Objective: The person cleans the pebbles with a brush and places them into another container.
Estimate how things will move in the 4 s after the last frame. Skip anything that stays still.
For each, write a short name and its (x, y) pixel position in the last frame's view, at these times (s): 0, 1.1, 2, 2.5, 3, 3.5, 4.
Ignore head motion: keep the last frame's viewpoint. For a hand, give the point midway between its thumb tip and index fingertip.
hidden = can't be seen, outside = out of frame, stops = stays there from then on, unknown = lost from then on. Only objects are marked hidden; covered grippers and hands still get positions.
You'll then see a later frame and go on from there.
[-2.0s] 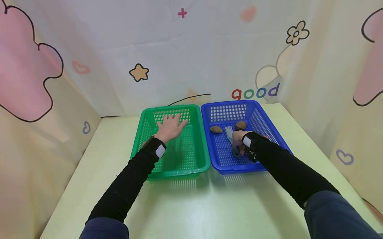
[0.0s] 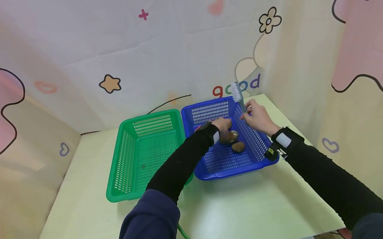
grey-blue scrub brush: (241, 103) (243, 106) (228, 104) (206, 111) (196, 118) (194, 117) (193, 121)
large grey-brown pebble: (230, 137) (230, 134) (207, 111) (193, 112) (183, 115) (180, 117) (177, 119)
left hand: (230, 133) (229, 136) (210, 113) (197, 114) (190, 117) (186, 120) (183, 120)
right hand: (244, 112) (246, 111) (232, 107) (210, 114) (201, 121) (197, 123) (196, 124)

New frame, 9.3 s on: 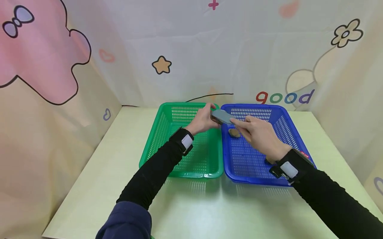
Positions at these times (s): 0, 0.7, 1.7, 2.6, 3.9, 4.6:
grey-blue scrub brush: (231, 119) (230, 119) (234, 120) (257, 116) (268, 122) (267, 123)
large grey-brown pebble: (215, 119) (217, 120) (214, 121) (210, 118) (205, 117) (204, 122)
brown clump of mud: hidden hidden hidden (234, 111) (245, 117) (244, 120)
left hand: (219, 117) (220, 115) (217, 116) (212, 115) (208, 120) (207, 127)
right hand: (234, 124) (232, 123) (233, 124) (257, 120) (268, 126) (267, 128)

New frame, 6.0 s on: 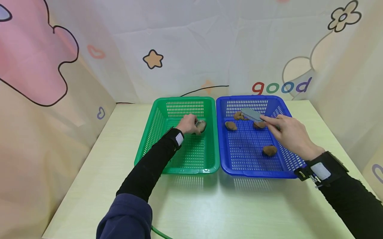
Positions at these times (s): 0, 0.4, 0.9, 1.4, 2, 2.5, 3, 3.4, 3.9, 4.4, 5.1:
grey-blue scrub brush: (261, 118) (261, 118) (261, 118) (262, 119) (262, 116) (262, 116) (281, 109) (285, 112) (298, 111) (298, 114) (292, 115)
dark striped pebble: (269, 151) (269, 151) (269, 151) (269, 151) (269, 151) (269, 151) (269, 151) (269, 151) (269, 151) (271, 150) (261, 124)
brown clump of mud: (239, 116) (239, 115) (239, 115) (239, 116) (239, 114) (237, 112) hidden hidden hidden hidden (231, 148)
left hand: (201, 129) (202, 131) (201, 133) (201, 134) (210, 116) (244, 115) (246, 125) (245, 135) (270, 148) (269, 151) (263, 127)
right hand: (262, 122) (262, 122) (262, 122) (262, 122) (262, 121) (263, 121) (279, 112) (285, 116) (297, 116) (298, 118) (291, 119)

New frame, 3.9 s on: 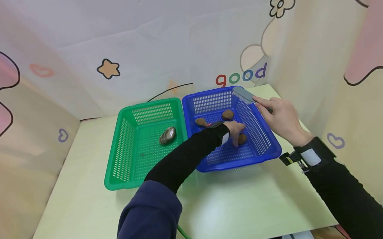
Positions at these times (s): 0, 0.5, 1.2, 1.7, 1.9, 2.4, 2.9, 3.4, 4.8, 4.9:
grey-blue scrub brush: (253, 99) (254, 101) (249, 104) (235, 105) (226, 111) (227, 110) (224, 113) (228, 116) (225, 117) (227, 121)
dark striped pebble: (241, 139) (241, 138) (226, 116) (214, 107) (208, 105) (209, 108) (207, 107) (207, 110) stops
left hand: (239, 137) (239, 139) (228, 118) (217, 110) (214, 109) (213, 110) (214, 110) stops
right hand: (253, 103) (254, 106) (249, 107) (235, 110) (228, 114) (228, 116) (227, 119) (228, 121) (227, 123) (229, 125)

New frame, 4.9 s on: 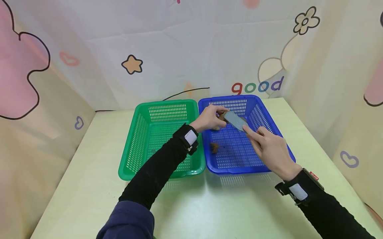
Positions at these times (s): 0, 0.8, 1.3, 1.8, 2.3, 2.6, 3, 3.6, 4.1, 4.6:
grey-blue scrub brush: (244, 127) (246, 123) (241, 123) (240, 126) (244, 126) (243, 123) (252, 129) (254, 131) (249, 131) (247, 131)
dark striped pebble: (223, 117) (225, 118) (224, 118) (222, 119) (223, 120) (223, 119) (220, 114) (219, 105) (215, 107) (202, 108)
left hand: (228, 118) (228, 119) (230, 123) (228, 122) (227, 122) (228, 122) (224, 116) (224, 107) (220, 109) (207, 110)
right hand: (246, 131) (245, 129) (242, 129) (243, 130) (244, 130) (245, 128) (252, 133) (255, 135) (249, 134) (248, 134)

